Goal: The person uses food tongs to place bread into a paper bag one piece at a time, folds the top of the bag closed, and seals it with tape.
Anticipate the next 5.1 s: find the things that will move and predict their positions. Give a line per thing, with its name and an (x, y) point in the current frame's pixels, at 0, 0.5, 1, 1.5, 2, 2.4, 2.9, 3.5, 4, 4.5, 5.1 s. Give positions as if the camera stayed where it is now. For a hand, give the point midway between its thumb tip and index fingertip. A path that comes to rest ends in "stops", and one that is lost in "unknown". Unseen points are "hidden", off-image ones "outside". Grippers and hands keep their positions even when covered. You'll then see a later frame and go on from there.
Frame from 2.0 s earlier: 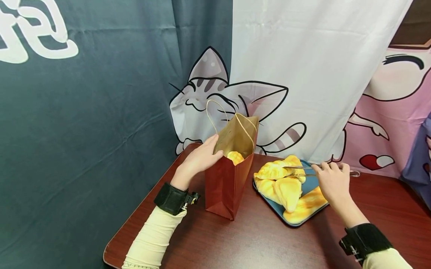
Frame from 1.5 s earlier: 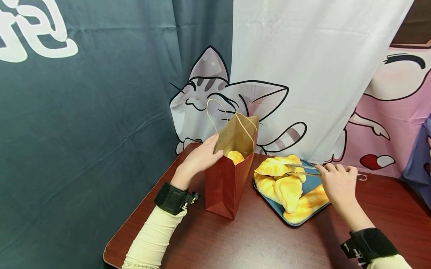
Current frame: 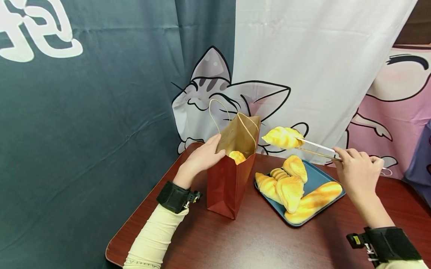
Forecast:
metal food tongs: (330, 153) (326, 142) (306, 134) (283, 135) (283, 142) (291, 143) (295, 145) (297, 145) (298, 144) (306, 143) (330, 159)
braided yellow bread roll: (283, 137) (276, 123) (252, 115) (228, 120) (235, 125) (244, 128) (248, 133) (249, 133) (240, 151) hidden hidden
right hand: (330, 151) (325, 141) (304, 133) (281, 135) (281, 143) (289, 144) (295, 143) (298, 142) (297, 142) (306, 142) (332, 160)

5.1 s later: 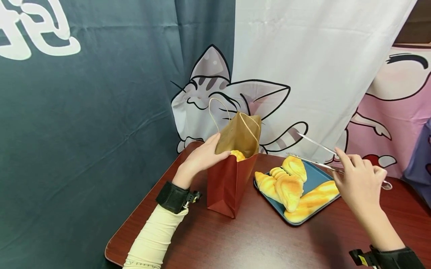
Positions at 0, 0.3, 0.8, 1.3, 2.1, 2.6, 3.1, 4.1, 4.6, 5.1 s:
metal food tongs: (330, 158) (340, 172) (345, 192) (341, 205) (336, 216) (331, 219) (327, 217) (327, 218) (327, 218) (332, 216)
right hand: (331, 160) (336, 173) (340, 193) (336, 206) (328, 215) (325, 216) (316, 215) (312, 215) (314, 215) (318, 213)

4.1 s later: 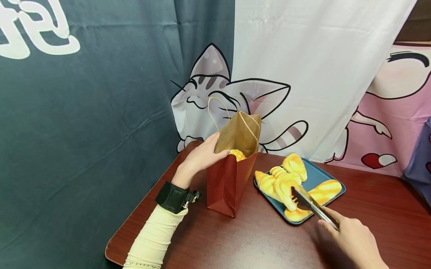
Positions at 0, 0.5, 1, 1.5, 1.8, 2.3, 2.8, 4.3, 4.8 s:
metal food tongs: (327, 217) (328, 217) (332, 215) (334, 212) (339, 205) (341, 193) (335, 176) (285, 148) (284, 153)
triangular pastry: (288, 189) (287, 188) (290, 187) (292, 182) (296, 173) (297, 160) (290, 140) (242, 118) (243, 126)
right hand: (313, 214) (314, 214) (318, 212) (321, 207) (327, 202) (330, 190) (323, 171) (276, 148) (274, 153)

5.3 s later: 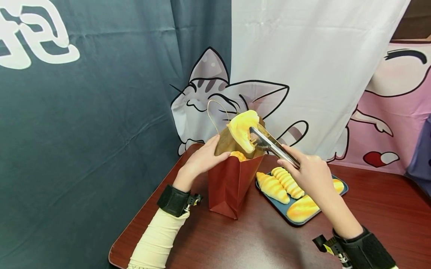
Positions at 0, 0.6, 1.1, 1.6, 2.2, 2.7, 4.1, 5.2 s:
metal food tongs: (284, 154) (284, 154) (285, 155) (284, 155) (286, 155) (298, 160) (293, 188) (292, 198)
right hand: (275, 154) (274, 155) (275, 155) (275, 156) (276, 156) (290, 160) (286, 188) (286, 198)

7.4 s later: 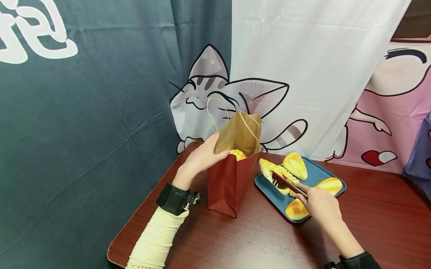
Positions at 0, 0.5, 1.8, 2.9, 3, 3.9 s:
metal food tongs: (299, 190) (303, 186) (311, 164) (295, 141) (292, 139) (275, 138)
striped croissant: (275, 176) (278, 170) (283, 143) (260, 115) (257, 113) (239, 114)
right hand: (290, 191) (294, 185) (303, 164) (287, 141) (284, 140) (266, 139)

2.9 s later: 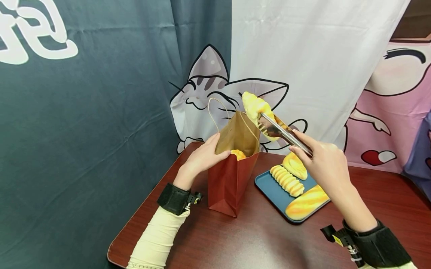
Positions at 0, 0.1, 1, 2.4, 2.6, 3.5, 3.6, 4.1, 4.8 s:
metal food tongs: (295, 140) (292, 139) (275, 138) (275, 150) (275, 151) (274, 152) (277, 151) (287, 149) (306, 161)
striped croissant: (260, 115) (257, 113) (239, 114) (243, 130) (242, 131) (240, 138) (239, 137) (234, 149) hidden
right hand: (287, 141) (284, 140) (266, 139) (267, 149) (266, 151) (268, 153) (269, 152) (279, 150) (297, 159)

